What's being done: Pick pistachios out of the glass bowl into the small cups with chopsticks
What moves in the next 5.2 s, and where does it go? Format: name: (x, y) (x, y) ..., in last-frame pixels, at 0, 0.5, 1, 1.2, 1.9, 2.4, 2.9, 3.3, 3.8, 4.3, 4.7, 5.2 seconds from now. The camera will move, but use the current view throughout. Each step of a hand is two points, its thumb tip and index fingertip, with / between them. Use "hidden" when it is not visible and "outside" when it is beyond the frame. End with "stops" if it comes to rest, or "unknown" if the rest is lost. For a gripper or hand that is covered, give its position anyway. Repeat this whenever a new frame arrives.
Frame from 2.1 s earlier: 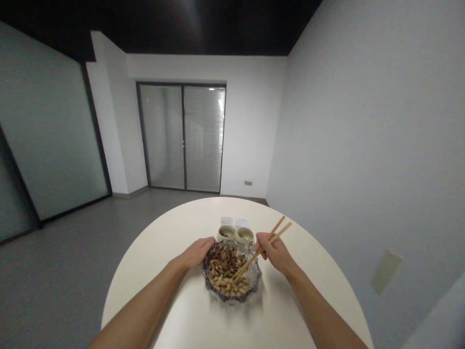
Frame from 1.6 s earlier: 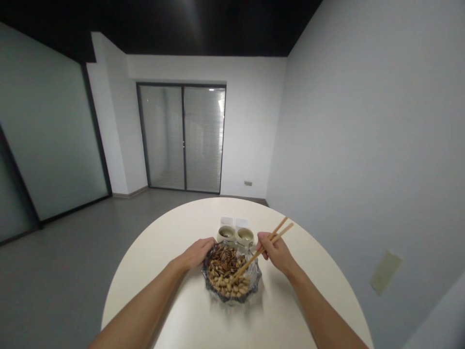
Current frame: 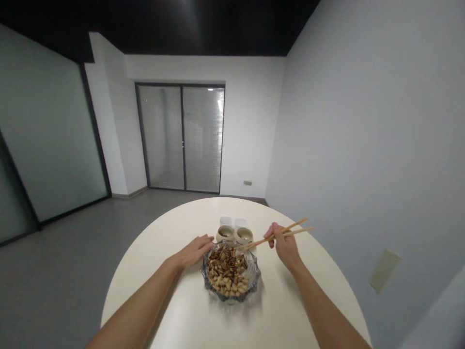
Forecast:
pair of wooden chopsticks: (275, 237) (255, 252) (260, 239) (268, 232) (280, 230) (271, 240) (257, 250) stops
pistachio: hidden hidden (225, 258) (233, 242) (246, 235) hidden hidden hidden hidden hidden hidden hidden
right hand: (273, 222)/(264, 239) (251, 236)/(246, 257) (263, 221)/(256, 238) (274, 215)/(265, 231) (284, 217)/(273, 230) (272, 222)/(266, 240) (252, 233)/(249, 255) (252, 233)/(250, 254) (253, 232)/(251, 253) (251, 234)/(251, 254) (256, 231)/(254, 250) (250, 235)/(249, 255)

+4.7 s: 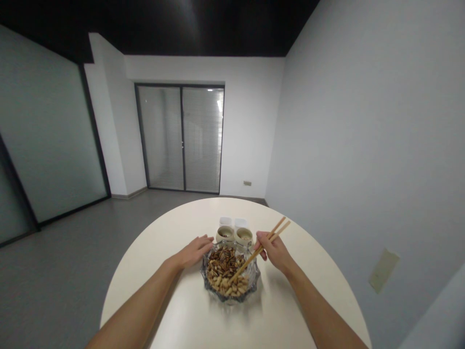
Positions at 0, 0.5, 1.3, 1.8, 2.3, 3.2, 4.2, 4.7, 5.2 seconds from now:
pair of wooden chopsticks: (260, 249) (257, 251) (280, 230) (275, 233) (248, 249) (249, 248) (254, 221) (260, 243) (251, 252)
right hand: (256, 231)/(254, 250) (250, 235)/(249, 255) (279, 218)/(270, 231) (276, 220)/(265, 233) (244, 238)/(241, 253) (245, 237)/(239, 249) (250, 212)/(246, 222) (261, 225)/(254, 243) (249, 235)/(245, 256)

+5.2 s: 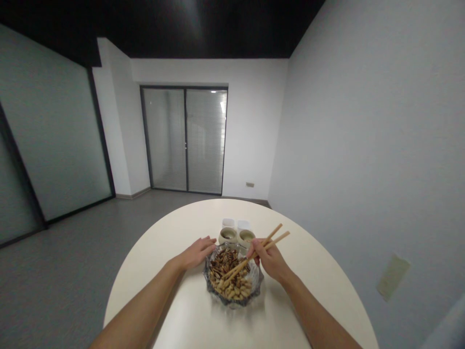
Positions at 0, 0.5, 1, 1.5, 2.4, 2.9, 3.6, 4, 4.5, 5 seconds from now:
pair of wooden chopsticks: (254, 255) (253, 256) (253, 256) (281, 234) (266, 224) (259, 220) (264, 229) (256, 256) (255, 258) (254, 262)
pistachio: hidden hidden (221, 282) (243, 235) (235, 224) (231, 221) hidden hidden hidden hidden
right hand: (252, 238)/(247, 259) (250, 242)/(245, 261) (249, 243)/(244, 262) (280, 221)/(268, 232) (265, 213)/(256, 223) (257, 209)/(250, 220) (262, 217)/(252, 230) (252, 239)/(248, 263) (249, 243)/(246, 266) (249, 248)/(246, 269)

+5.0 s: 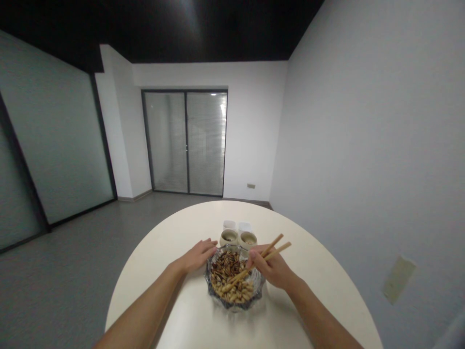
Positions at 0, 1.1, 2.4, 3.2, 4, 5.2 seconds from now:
pair of wooden chopsticks: (255, 265) (258, 261) (255, 224) (254, 261) (258, 254) (250, 261)
right hand: (249, 250)/(247, 271) (254, 246)/(248, 268) (254, 214)/(247, 224) (249, 246)/(243, 269) (257, 238)/(249, 257) (246, 245)/(243, 267)

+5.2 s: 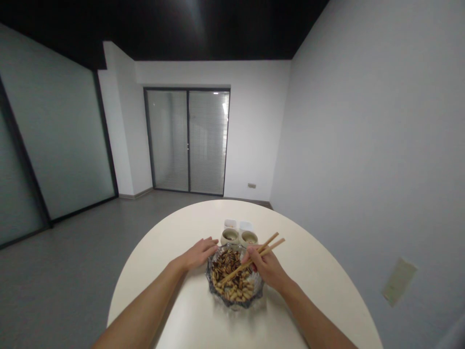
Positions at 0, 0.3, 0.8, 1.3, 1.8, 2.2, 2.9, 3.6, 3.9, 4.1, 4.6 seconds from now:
pair of wooden chopsticks: (251, 260) (254, 257) (287, 236) (285, 235) (253, 257) (249, 261) (270, 226) (263, 226) (254, 257) (249, 260) (248, 255)
pistachio: hidden hidden hidden hidden hidden (219, 286) (233, 225) hidden hidden hidden hidden
right hand: (247, 245)/(244, 266) (254, 240)/(248, 260) (287, 224)/(276, 234) (286, 222)/(274, 235) (252, 241)/(245, 262) (247, 245)/(242, 266) (270, 213)/(259, 225) (263, 214)/(252, 226) (254, 239)/(247, 261) (249, 243)/(243, 265) (246, 239)/(239, 258)

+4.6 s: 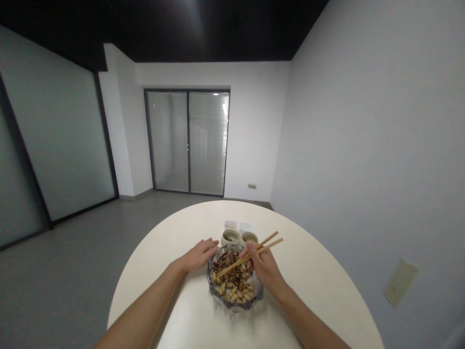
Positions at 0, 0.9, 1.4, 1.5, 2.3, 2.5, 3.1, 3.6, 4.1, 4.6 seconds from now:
pair of wooden chopsticks: (248, 256) (268, 229) (256, 222) (257, 224) (246, 257) (247, 254) (253, 249) (265, 232) (257, 220) (263, 233)
pistachio: (217, 277) (233, 232) (233, 225) hidden hidden hidden hidden hidden hidden hidden
pistachio: hidden hidden hidden hidden hidden hidden (222, 269) (227, 239) (232, 223) hidden
right hand: (247, 240)/(240, 259) (266, 216)/(255, 229) (253, 212)/(247, 223) (254, 213)/(248, 223) (242, 239)/(237, 258) (244, 237)/(238, 254) (247, 232)/(241, 252) (265, 218)/(255, 233) (255, 211)/(249, 220) (259, 221)/(251, 235)

